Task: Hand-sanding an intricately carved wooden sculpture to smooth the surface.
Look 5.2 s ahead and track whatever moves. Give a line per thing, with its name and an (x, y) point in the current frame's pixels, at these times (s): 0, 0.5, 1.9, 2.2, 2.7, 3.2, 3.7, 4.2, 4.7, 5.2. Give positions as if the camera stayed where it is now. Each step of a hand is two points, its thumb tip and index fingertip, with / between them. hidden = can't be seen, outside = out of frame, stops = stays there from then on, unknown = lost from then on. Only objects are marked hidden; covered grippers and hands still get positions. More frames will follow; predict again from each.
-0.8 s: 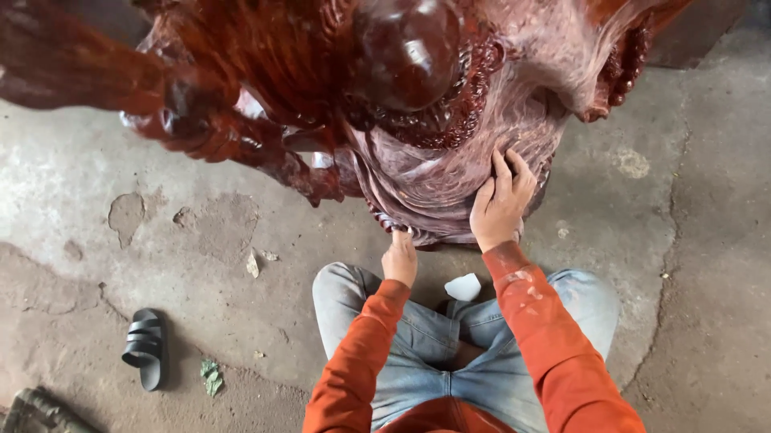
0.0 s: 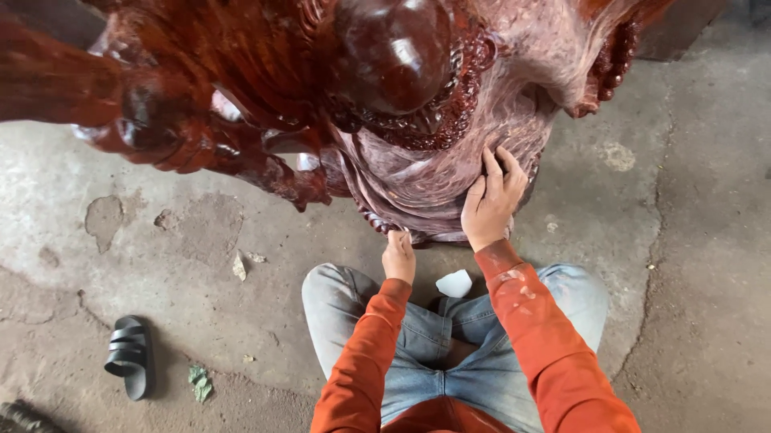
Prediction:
small folded piece of sandpaper: (399, 231) (400, 249) (400, 229) (389, 231) (408, 229) (392, 220) (391, 234) (390, 220) (389, 217) (382, 214)
left hand: (409, 235)/(404, 236) (403, 250)/(395, 253) (405, 239)/(404, 236) (397, 243)/(392, 243) (416, 233)/(410, 225) (405, 223)/(406, 209) (396, 249)/(392, 235) (401, 228)/(388, 215) (403, 222)/(387, 212) (398, 217)/(386, 204)

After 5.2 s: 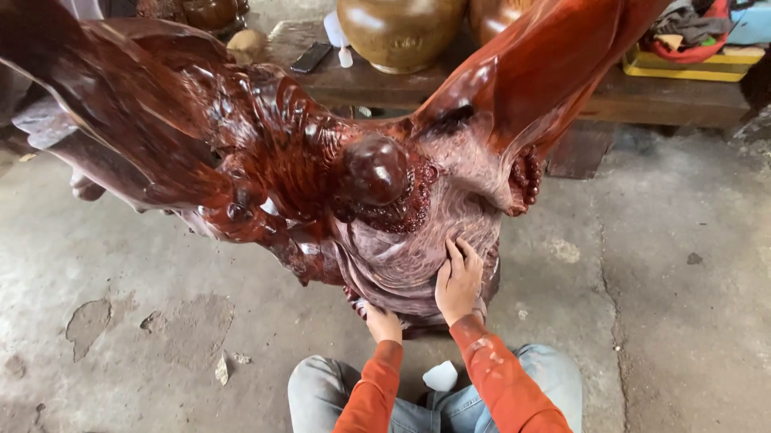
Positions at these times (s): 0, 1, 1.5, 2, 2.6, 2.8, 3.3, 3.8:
small folded piece of sandpaper: (367, 306) hidden hidden hidden hidden (391, 316) (372, 309) (407, 320)

